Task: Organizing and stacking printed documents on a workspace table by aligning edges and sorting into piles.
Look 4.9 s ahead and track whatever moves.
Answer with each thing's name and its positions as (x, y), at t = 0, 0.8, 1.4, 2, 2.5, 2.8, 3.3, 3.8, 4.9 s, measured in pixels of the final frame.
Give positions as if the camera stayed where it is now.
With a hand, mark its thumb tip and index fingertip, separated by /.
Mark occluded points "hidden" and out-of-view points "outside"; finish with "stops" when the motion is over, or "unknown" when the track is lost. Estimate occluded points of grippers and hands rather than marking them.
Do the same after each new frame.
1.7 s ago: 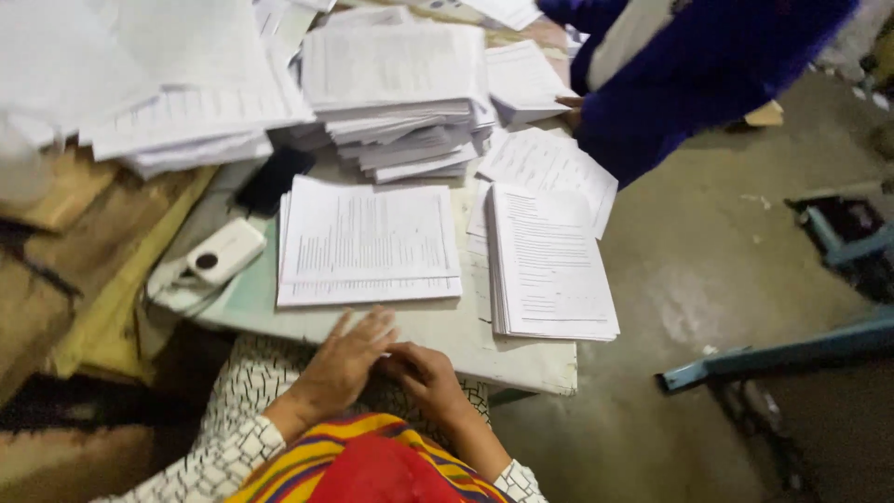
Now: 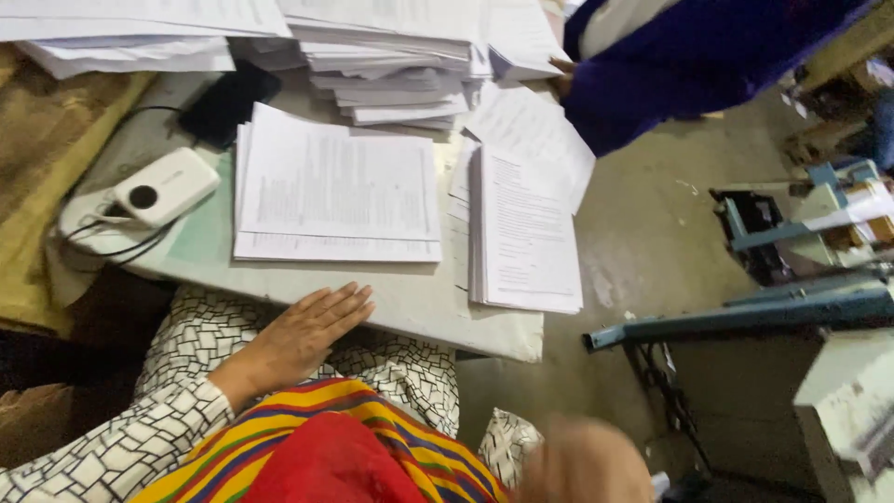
folded printed paper sheet: (531, 231) (531, 227) (546, 207) (460, 169) (366, 177) (354, 216) (348, 220) (345, 219) (366, 159)
left hand: (320, 344)/(372, 307) (330, 346)/(379, 305) (376, 243)/(379, 179) (302, 189)/(300, 182) (221, 147)/(261, 134) (260, 241)/(269, 229) (272, 248)/(281, 238) (265, 245)/(273, 236) (278, 212)/(249, 193)

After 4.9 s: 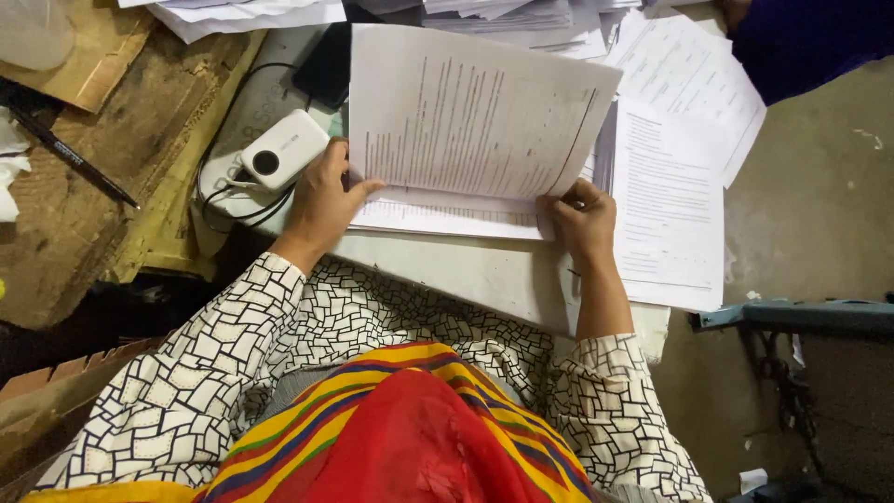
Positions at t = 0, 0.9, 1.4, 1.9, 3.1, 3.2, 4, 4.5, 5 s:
folded printed paper sheet: (475, 119) (461, 120) (456, 123) (460, 123) (457, 122) (458, 121) (456, 124) (453, 144) (455, 149)
left hand: (385, 184)/(357, 163) (372, 176)/(355, 141) (390, 200)/(400, 191) (406, 206)/(427, 192) (352, 178)/(352, 174) (354, 178)/(351, 168) (375, 204)/(394, 175) (381, 208)/(391, 190) (383, 214)/(382, 187)
right hand: (548, 204)/(551, 199) (537, 193)/(560, 184) (530, 185)/(542, 170) (434, 207)/(428, 204) (540, 194)/(552, 187) (538, 196)/(550, 185) (524, 209)/(515, 192) (520, 219)/(510, 205) (517, 220)/(506, 205)

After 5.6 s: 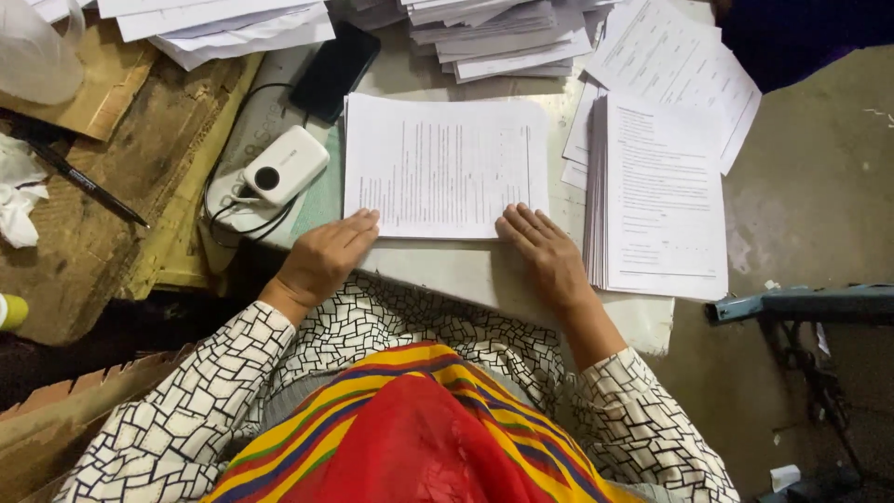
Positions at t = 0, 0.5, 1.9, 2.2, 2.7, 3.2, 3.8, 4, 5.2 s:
folded printed paper sheet: (665, 194) (665, 194) (665, 194) (665, 194) (655, 196) (656, 195) (666, 185) (679, 171) (458, 166)
left hand: (377, 241)/(378, 234) (382, 248)/(389, 233) (372, 265)/(374, 238) (373, 265)/(374, 238) (375, 263)/(373, 239) (375, 265)/(372, 240) (376, 260)/(371, 238) (390, 227)/(387, 196) (361, 220)/(358, 186)
right hand: (517, 235)/(499, 223) (487, 255)/(477, 230) (546, 254)/(542, 239) (658, 244)/(693, 229) (691, 258)/(743, 254) (690, 261)/(725, 262) (695, 245)/(721, 248) (747, 230)/(770, 242) (583, 228)/(566, 177)

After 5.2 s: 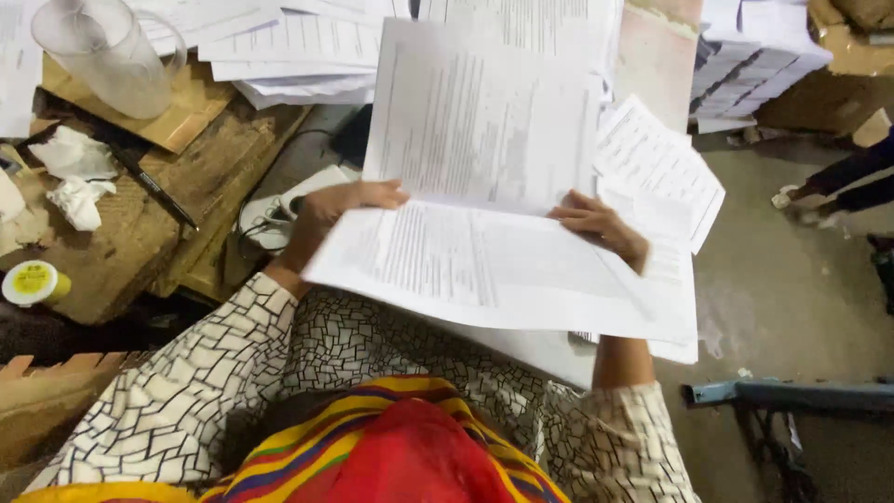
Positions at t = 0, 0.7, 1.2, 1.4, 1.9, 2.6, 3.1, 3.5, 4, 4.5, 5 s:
folded printed paper sheet: (478, 207) (456, 240) (453, 238) (457, 236) (485, 201) (483, 192) (473, 185) (469, 189) stops
left hand: (395, 237)/(399, 209) (388, 267)/(401, 255) (379, 260)/(382, 253) (384, 262)/(383, 251) (390, 237)/(374, 234) (398, 238)/(375, 225) (396, 235)/(369, 212) (394, 236)/(388, 210) (408, 256)/(413, 251) (407, 256)/(425, 248) (369, 258)/(388, 246)
right hand: (577, 268)/(566, 226) (470, 264)/(449, 248) (494, 272)/(488, 250) (520, 271)/(511, 256) (537, 280)/(543, 261) (525, 255)/(533, 246) (527, 251)/(551, 242) (526, 253)/(551, 244) (512, 246)/(513, 225) (457, 261)/(444, 258) (523, 267)/(516, 268)

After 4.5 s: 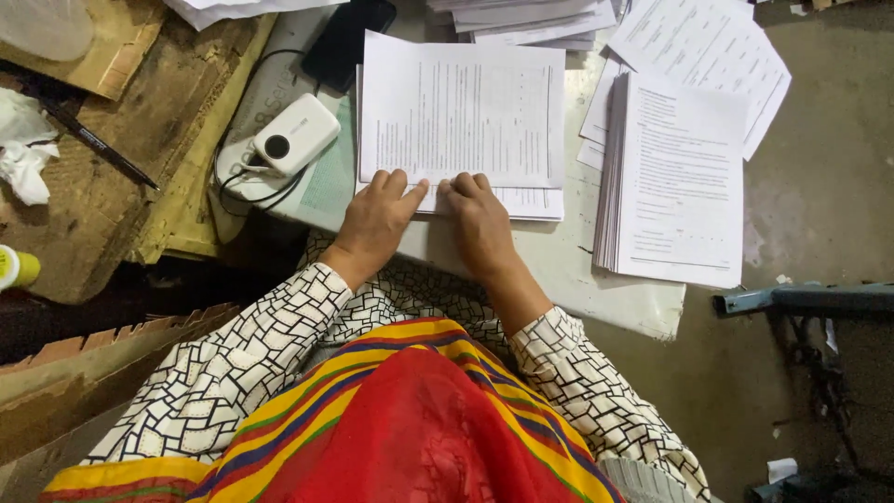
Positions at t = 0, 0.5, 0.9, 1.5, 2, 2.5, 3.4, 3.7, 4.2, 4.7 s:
folded printed paper sheet: (461, 113) (461, 113) (465, 115) (464, 114) (462, 142) stops
left hand: (401, 198)/(421, 187) (360, 204)/(379, 188) (362, 190)/(369, 191) (368, 182)/(375, 191) (371, 190)/(373, 207) (400, 215)/(404, 210) (439, 210)/(440, 209) (443, 222)/(456, 206) (388, 229)/(411, 209) (362, 233)/(384, 207)
right hand: (458, 200)/(444, 197) (535, 199)/(528, 200) (555, 193)/(551, 204) (553, 187)/(549, 188) (543, 216)/(548, 219) (534, 224)/(534, 224) (519, 206)/(515, 205) (481, 229)/(478, 209) (508, 223)/(502, 216) (550, 222)/(546, 216)

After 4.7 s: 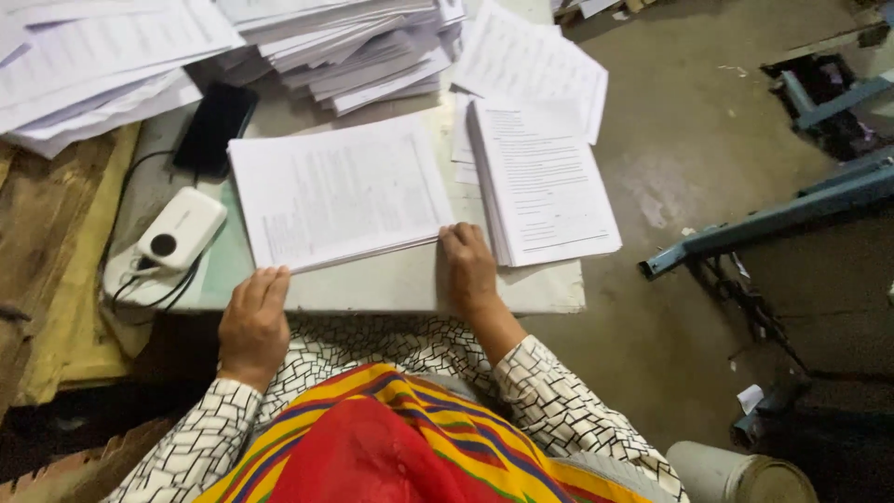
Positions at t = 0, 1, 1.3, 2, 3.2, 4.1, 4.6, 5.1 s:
folded printed paper sheet: (545, 182) (545, 176) (563, 150) (461, 146) (357, 226) (355, 229) (351, 222) (344, 181)
left hand: (273, 301)/(286, 270) (276, 308)/(285, 271) (284, 290)/(287, 256) (316, 229)/(311, 215) (288, 268)/(299, 252) (285, 273)/(297, 253) (272, 271)/(273, 253) (272, 246)/(242, 245)
right hand: (447, 239)/(441, 235) (588, 226)/(617, 217) (624, 201)/(634, 200) (554, 225)/(579, 211) (444, 219)/(413, 220) (421, 238)/(413, 213) (437, 249)/(420, 229) (409, 232)/(416, 221)

